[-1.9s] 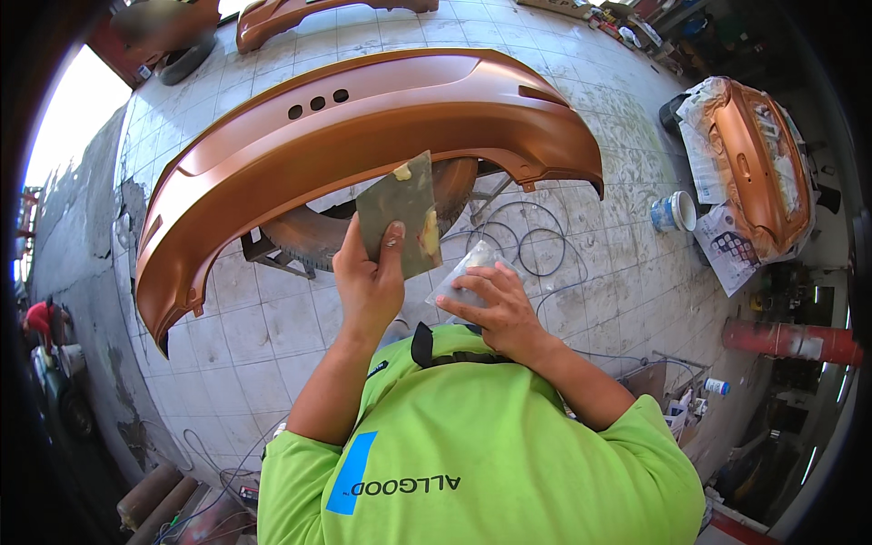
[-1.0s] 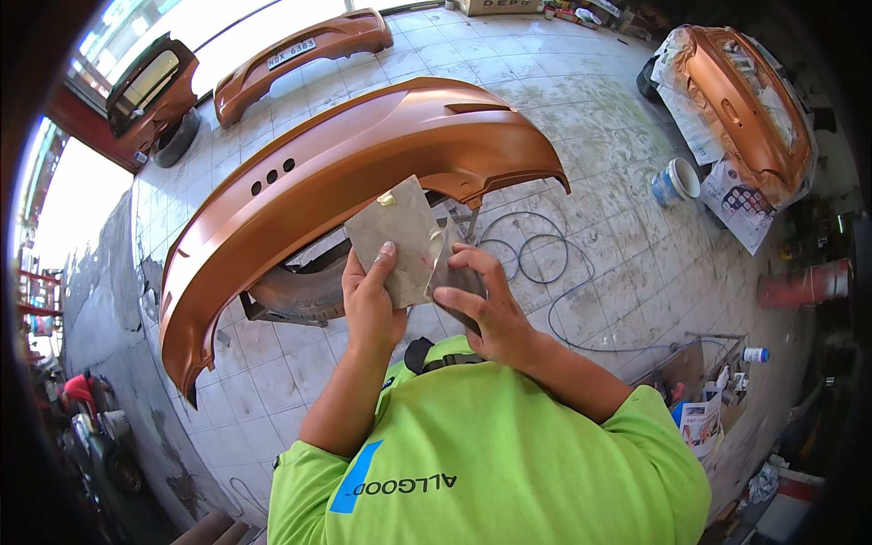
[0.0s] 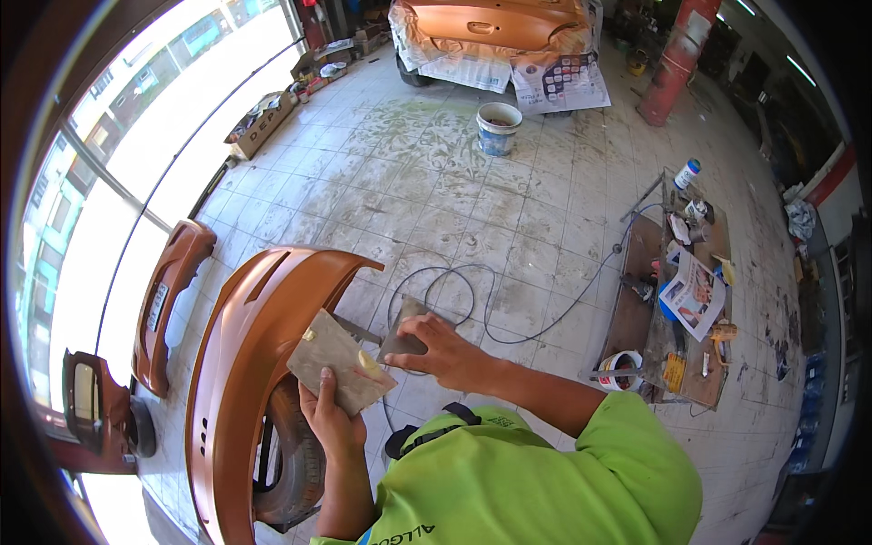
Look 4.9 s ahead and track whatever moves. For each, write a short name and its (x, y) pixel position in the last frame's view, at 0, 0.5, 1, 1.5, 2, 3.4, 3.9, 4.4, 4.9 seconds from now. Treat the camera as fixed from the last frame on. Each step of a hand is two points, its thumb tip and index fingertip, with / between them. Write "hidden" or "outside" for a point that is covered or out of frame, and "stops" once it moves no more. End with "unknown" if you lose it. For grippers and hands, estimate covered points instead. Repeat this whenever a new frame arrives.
large metal spreader with yellow putty blobs: (341, 362) (464, 217) (490, 101) (499, 84) (505, 44) (556, 30) (553, 26) (559, 24) (568, 27)
small metal putty spreader: (413, 331) (521, 239) (526, 136) (548, 102) (537, 65) (585, 43) (571, 31) (582, 43) (583, 36)
left hand: (326, 371)/(315, 352) (460, 226)/(454, 215) (488, 104)/(485, 100) (495, 82)/(495, 81) (505, 44)/(502, 44) (554, 28)/(555, 29) (552, 24)/(549, 25) (559, 21)/(554, 22) (568, 25)/(564, 26)
right hand: (426, 361)/(387, 360) (515, 282)/(489, 260) (528, 163)/(503, 139) (548, 116)/(532, 97) (542, 78)/(526, 63) (586, 50)/(576, 40) (575, 39)/(570, 26) (585, 47)/(577, 39) (587, 43)/(578, 33)

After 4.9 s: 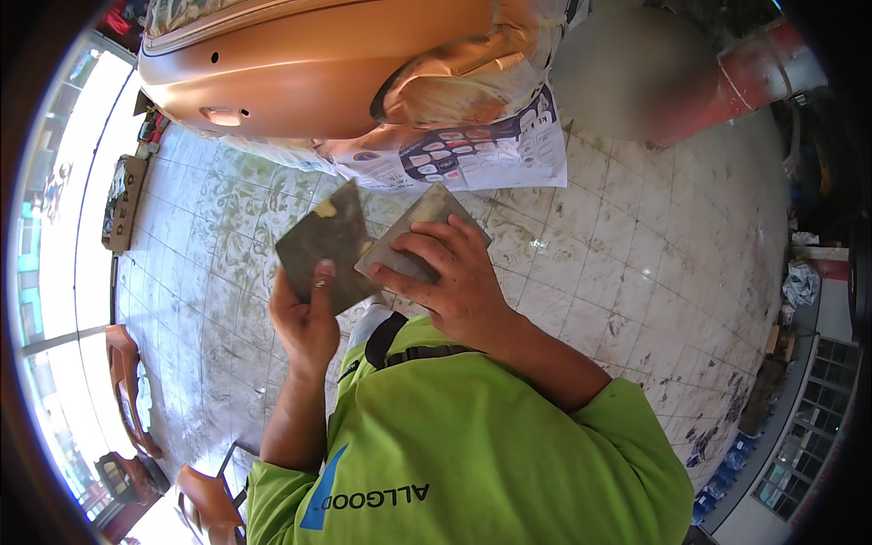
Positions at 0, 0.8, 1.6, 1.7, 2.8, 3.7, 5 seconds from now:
large metal spreader with yellow putty blobs: (328, 248) (341, 209) (287, 220) (291, 224) (325, 211) (301, 203) (282, 217)
small metal putty spreader: (422, 241) (419, 232) (399, 248) (397, 234) (381, 207) (389, 233) (354, 216)
left hand: (318, 261)/(312, 247) (334, 231)/(323, 212) (293, 238)/(287, 219) (293, 240)/(287, 222) (313, 220)/(304, 208) (292, 211)/(292, 195) (267, 228)/(264, 213)
right hand: (423, 297)/(375, 278) (427, 285)/(376, 264) (411, 290)/(356, 274) (410, 286)/(355, 267) (405, 246)/(350, 228) (405, 259)/(369, 228) (377, 274)/(319, 260)

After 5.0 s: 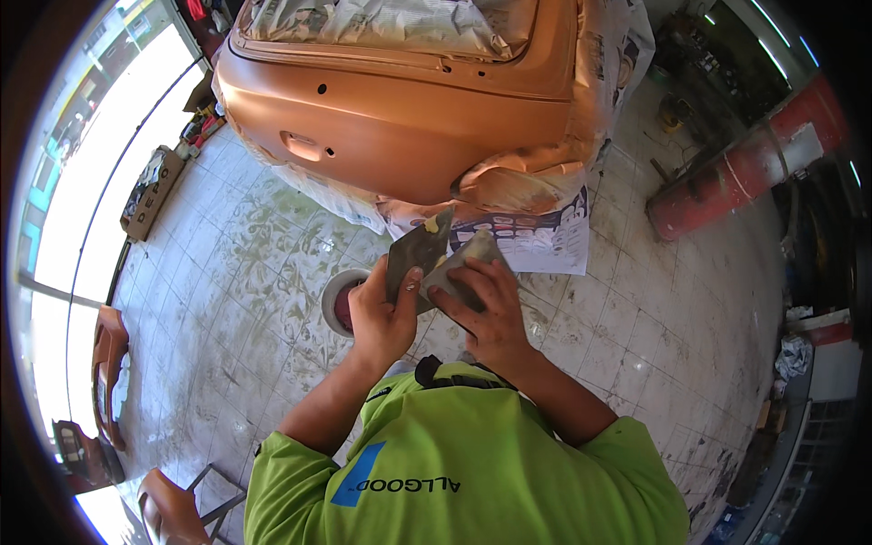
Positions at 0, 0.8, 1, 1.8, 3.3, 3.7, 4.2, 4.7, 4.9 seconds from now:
large metal spreader with yellow putty blobs: (418, 259) (407, 265) (427, 279) (414, 261) (413, 237) (413, 250) (458, 265) (413, 245) (406, 254)
small metal putty spreader: (466, 272) (497, 263) (487, 271) (479, 287) (476, 294) (500, 287) (503, 271) (474, 265) (500, 267)
left hand: (404, 265)/(400, 252) (397, 267)/(393, 246) (413, 280)/(409, 266) (405, 274)/(399, 258) (409, 248)/(404, 231) (408, 254)/(408, 238) (447, 274)/(441, 257) (401, 246)/(401, 229) (404, 259)/(403, 246)
right hand: (471, 323)/(434, 301) (494, 304)/(465, 277) (489, 312)/(455, 287) (483, 329)/(440, 311) (489, 328)/(451, 309) (493, 312)/(484, 274) (514, 304)/(483, 274) (487, 302)/(461, 274) (505, 305)/(471, 276)

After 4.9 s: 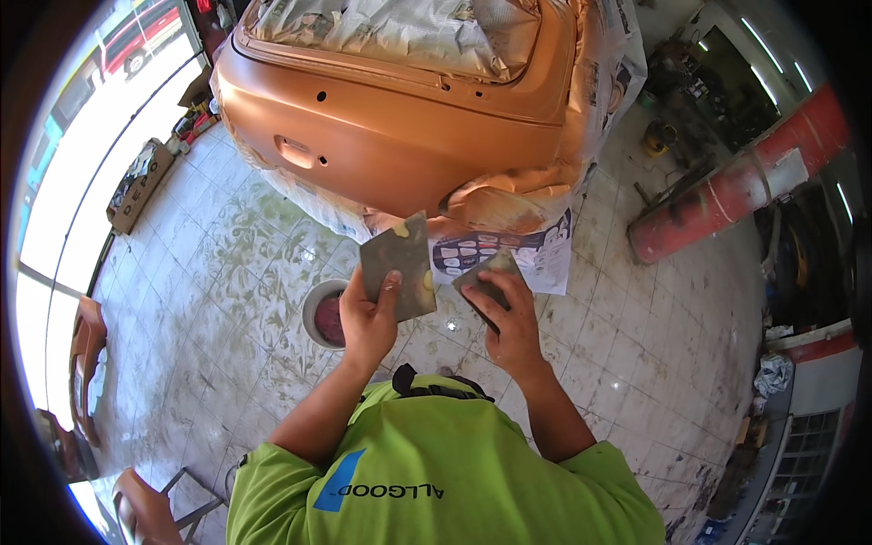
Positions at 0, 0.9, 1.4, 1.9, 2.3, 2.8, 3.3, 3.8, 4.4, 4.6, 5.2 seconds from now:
large metal spreader with yellow putty blobs: (398, 267) (419, 261) (442, 292) (427, 270) (403, 256) (411, 254) (423, 259) (395, 260) (322, 242) (338, 242) (366, 208)
small metal putty spreader: (488, 285) (490, 314) (508, 294) (482, 291) (468, 325) (460, 327) (465, 306) (495, 275) (446, 298) (457, 264) (493, 188)
left hand: (396, 272)/(395, 260) (409, 269)/(407, 255) (429, 292)/(429, 278) (410, 267)/(409, 252) (406, 273)/(401, 261) (404, 263)/(402, 246) (421, 272)/(414, 258) (386, 258)/(387, 241) (308, 240)/(308, 226) (327, 236)/(328, 222) (359, 201)/(360, 193)
right hand: (491, 322)/(460, 292) (470, 350)/(448, 326) (491, 332)/(475, 305) (478, 331)/(465, 305) (469, 358)/(435, 336) (458, 349)/(439, 329) (473, 340)/(440, 316) (490, 307)/(459, 284) (454, 301)/(463, 280) (458, 268)/(470, 253) (480, 197)/(501, 181)

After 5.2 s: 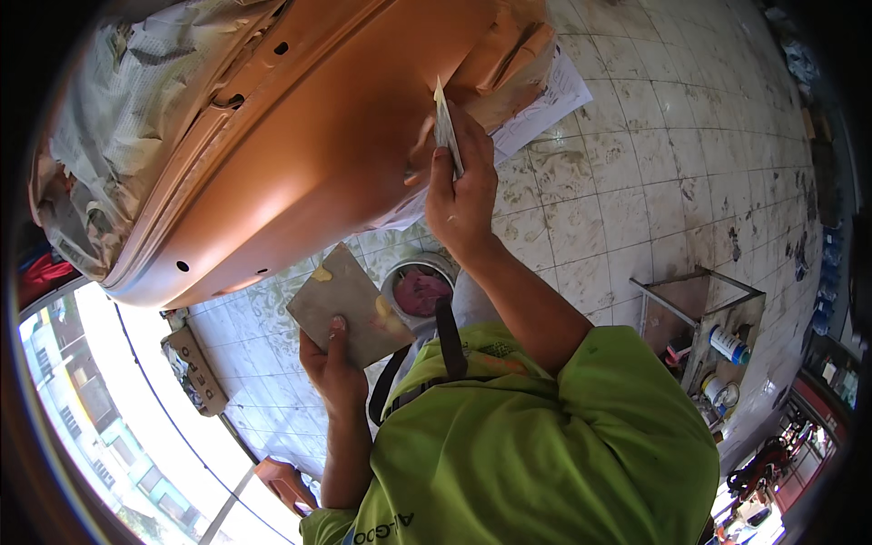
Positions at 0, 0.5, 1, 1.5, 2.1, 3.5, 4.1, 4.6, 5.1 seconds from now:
large metal spreader with yellow putty blobs: (349, 308) (323, 315) (323, 323) (330, 323) (333, 322) (380, 325) (390, 321) (391, 316) (397, 315)
small metal putty spreader: (447, 128) (451, 166) (424, 125) (430, 123) (466, 106) (419, 163) (409, 164) (436, 163) (437, 162)
left hand: (336, 319)/(325, 297) (309, 323)/(307, 302) (309, 331)/(308, 306) (317, 332)/(317, 309) (322, 330)/(321, 310) (371, 330)/(371, 315) (383, 327)/(382, 315) (383, 322)/(382, 311) (389, 321)/(387, 307)
right hand: (442, 155)/(446, 107) (449, 186)/(450, 145) (422, 163)/(435, 115) (437, 155)/(443, 105) (462, 142)/(441, 103) (412, 181)/(394, 169) (411, 179)/(384, 165) (423, 186)/(404, 172) (423, 183)/(409, 170)

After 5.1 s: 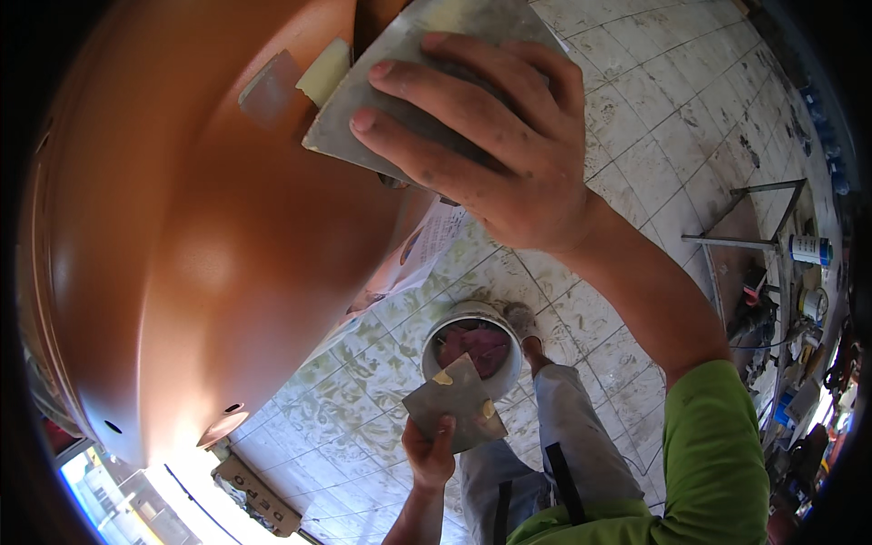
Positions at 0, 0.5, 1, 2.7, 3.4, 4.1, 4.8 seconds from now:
large metal spreader with yellow putty blobs: (455, 405) (455, 405) (456, 403) (446, 350) (429, 349) (424, 348) (419, 347)
small metal putty spreader: (429, 93) (459, 113) (483, 140) (427, 124) (444, 172) (432, 177) (415, 158)
left hand: (446, 419)/(437, 399) (445, 417)/(439, 400) (447, 416)/(440, 400) (440, 360)/(426, 341) (428, 359)/(414, 345) (424, 356)/(412, 344) (420, 356)/(409, 345)
right hand: (418, 156)/(374, 128) (434, 180)/(389, 155) (477, 192)/(443, 169) (437, 142)/(388, 152) (450, 185)/(391, 205) (443, 185)/(388, 205) (434, 157)/(363, 177)

